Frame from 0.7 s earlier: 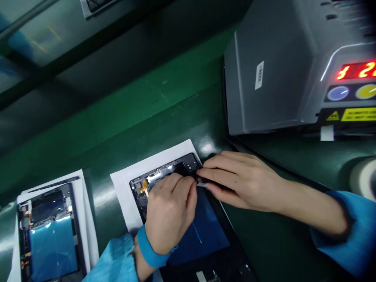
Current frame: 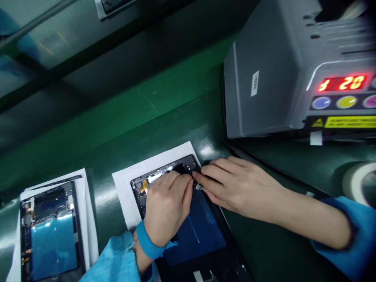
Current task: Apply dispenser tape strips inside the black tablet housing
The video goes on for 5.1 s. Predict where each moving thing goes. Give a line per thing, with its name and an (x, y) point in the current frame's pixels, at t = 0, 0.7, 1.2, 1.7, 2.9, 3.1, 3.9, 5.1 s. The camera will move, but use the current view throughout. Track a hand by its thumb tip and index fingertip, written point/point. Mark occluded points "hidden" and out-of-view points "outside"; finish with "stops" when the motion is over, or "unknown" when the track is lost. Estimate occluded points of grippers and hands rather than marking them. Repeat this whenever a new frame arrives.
short white tape strip: (199, 186) (197, 196) (197, 192) (196, 186) (194, 173) (194, 175) hidden hidden
left hand: (191, 181)/(193, 183) (189, 185)/(191, 186) (189, 185)/(190, 189) (189, 184)/(191, 187) (189, 182)/(192, 185) (190, 183)/(192, 187) (192, 194)/(188, 194) (188, 188)/(187, 191)
right hand: (204, 184)/(195, 175) (205, 195)/(195, 182) (202, 192)/(194, 181) (204, 184)/(194, 176) (202, 174)/(198, 173) (201, 175)/(197, 174) (197, 193)/(194, 190) (196, 193)/(193, 184)

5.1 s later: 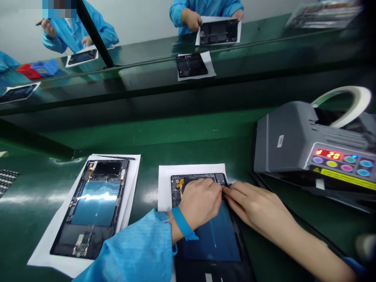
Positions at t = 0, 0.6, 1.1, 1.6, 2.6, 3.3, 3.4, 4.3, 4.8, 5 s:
thin black spudger tool: hidden (300, 201) (300, 201) (300, 201) (266, 188) (243, 183) (245, 187) (243, 188) (244, 186) (240, 184)
left hand: (220, 192)/(217, 195) (221, 187)/(221, 191) (222, 187)/(222, 190) (221, 186)/(222, 190) (218, 184)/(218, 189) (219, 189)/(218, 192) stops
right hand: (229, 196)/(223, 192) (233, 196)/(227, 184) (239, 194)/(232, 187) (237, 194)/(231, 189) (270, 195)/(271, 191) (249, 185)/(244, 185) (251, 186)/(251, 192) (245, 188)/(257, 196) (249, 185)/(258, 189) (245, 184)/(260, 192)

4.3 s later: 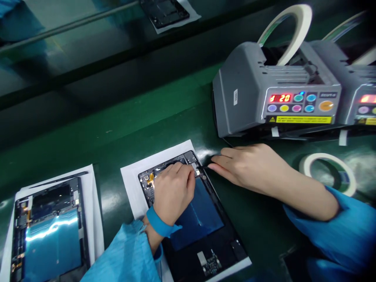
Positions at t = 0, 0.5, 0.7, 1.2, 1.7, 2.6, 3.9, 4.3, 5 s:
left hand: (190, 172)/(193, 175) (190, 172)/(192, 175) (190, 172)/(192, 175) (190, 172)/(192, 175) (191, 171)/(193, 175) (192, 169)/(194, 172) (193, 170)/(194, 172) (193, 170)/(194, 170) (193, 172)/(196, 163)
right hand: (212, 165)/(224, 167) (214, 161)/(223, 160) (210, 162)/(225, 163) (210, 162)/(219, 160) (211, 162)/(227, 164) (211, 159)/(218, 162) (211, 159)/(221, 168) stops

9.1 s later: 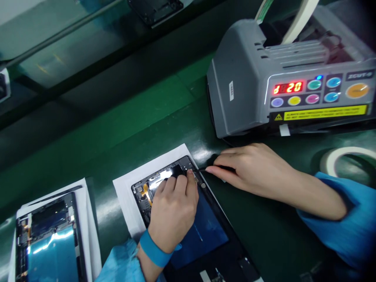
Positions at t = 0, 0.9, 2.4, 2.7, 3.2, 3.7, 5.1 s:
long white tape strip: hidden outside outside outside (145, 219) (131, 199) (130, 203)
thin black spudger tool: (206, 169) (204, 166) (263, 175) stops
left hand: (188, 188)/(192, 172) (190, 179)/(193, 170) (187, 174)/(183, 173) (188, 183)/(183, 177) (155, 224)/(147, 203) (158, 224)/(149, 200) (161, 224)/(151, 201)
right hand: (210, 167)/(224, 172) (211, 163)/(222, 165) (373, 142)/outside outside (159, 208)/(154, 206) (145, 192)/(143, 189) (146, 193)/(143, 193)

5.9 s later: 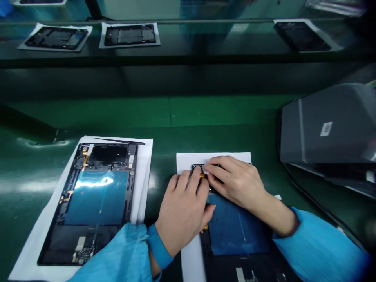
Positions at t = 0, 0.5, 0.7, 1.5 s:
black tablet housing on white sheet: (234, 227) (234, 227) (234, 227) (242, 238)
long white tape strip: (204, 169) (200, 176) (203, 184) (218, 175)
left hand: (212, 203)/(206, 181) (212, 207)/(202, 184) (212, 204)/(204, 185) (241, 237)/(222, 212)
right hand: (209, 171)/(205, 169) (212, 184)/(203, 174) (222, 202)/(207, 192) (256, 196)/(260, 202)

